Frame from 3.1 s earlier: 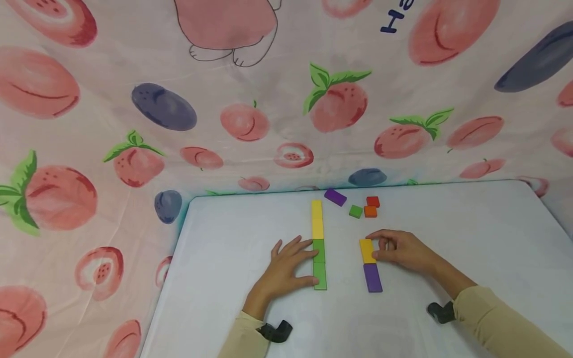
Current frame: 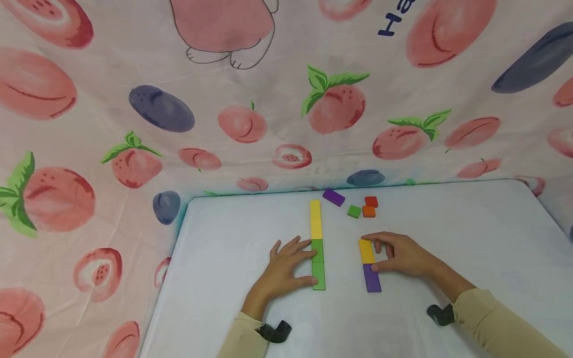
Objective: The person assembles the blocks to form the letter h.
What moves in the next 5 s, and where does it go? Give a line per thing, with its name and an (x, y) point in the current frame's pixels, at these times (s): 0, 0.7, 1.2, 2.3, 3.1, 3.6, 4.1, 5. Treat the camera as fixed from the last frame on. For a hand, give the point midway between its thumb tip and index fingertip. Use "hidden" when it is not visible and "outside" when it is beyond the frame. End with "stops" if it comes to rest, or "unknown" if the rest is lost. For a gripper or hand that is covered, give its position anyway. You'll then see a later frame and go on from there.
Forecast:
purple rectangular block: (333, 198) (333, 198) (333, 198) (333, 198) (333, 197) (331, 198) (336, 200) (338, 235)
right hand: (366, 254) (366, 250) (373, 223) (368, 199) (341, 198) (339, 199) (343, 202) (344, 232)

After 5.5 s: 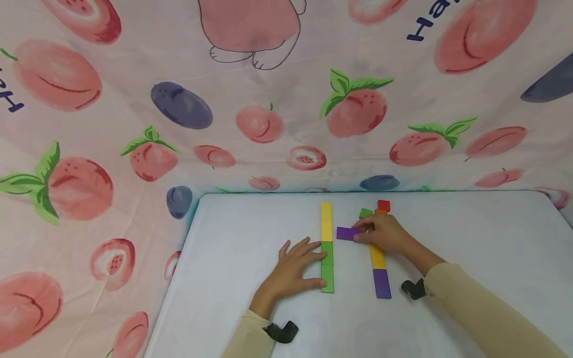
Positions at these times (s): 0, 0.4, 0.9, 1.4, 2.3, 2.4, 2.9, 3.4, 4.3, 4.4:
purple rectangular block: (348, 234) (345, 225) stops
right hand: (354, 234) (352, 223) (352, 222) (352, 221) (352, 220) (352, 219) (353, 220) (352, 219) (364, 206) (364, 207)

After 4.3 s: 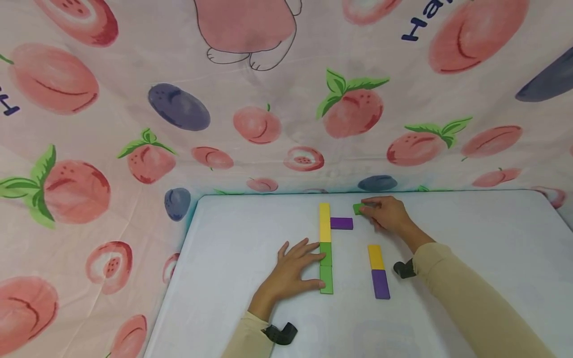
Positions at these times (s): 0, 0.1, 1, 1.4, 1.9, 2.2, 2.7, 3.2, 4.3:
small green square block: (358, 209) (359, 209) (364, 213) (361, 222) stops
right hand: (362, 206) (362, 207) (364, 213) (362, 220) stops

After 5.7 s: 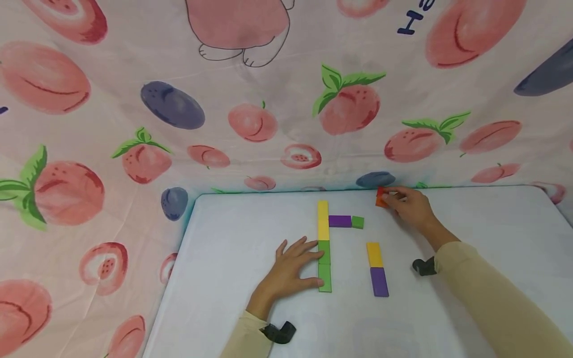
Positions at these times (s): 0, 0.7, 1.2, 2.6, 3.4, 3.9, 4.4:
small orange square block: (381, 201) (380, 208) (382, 210) (382, 220) (371, 225) stops
right hand: (384, 195) (382, 203) (383, 202) (382, 218) (373, 223) stops

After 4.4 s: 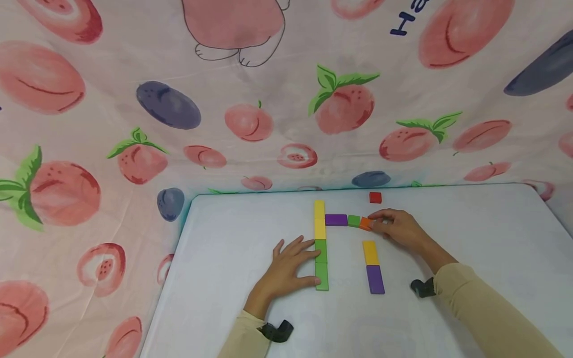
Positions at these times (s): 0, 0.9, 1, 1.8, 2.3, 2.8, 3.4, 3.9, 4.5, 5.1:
small red square block: (375, 197) (375, 197) (375, 197) (375, 197) (376, 198) (377, 199) (378, 217) (375, 232) stops
right hand: (370, 223) (371, 223) (371, 223) (374, 213) (381, 193) (380, 199) (382, 215) (379, 229) (376, 233) (376, 233)

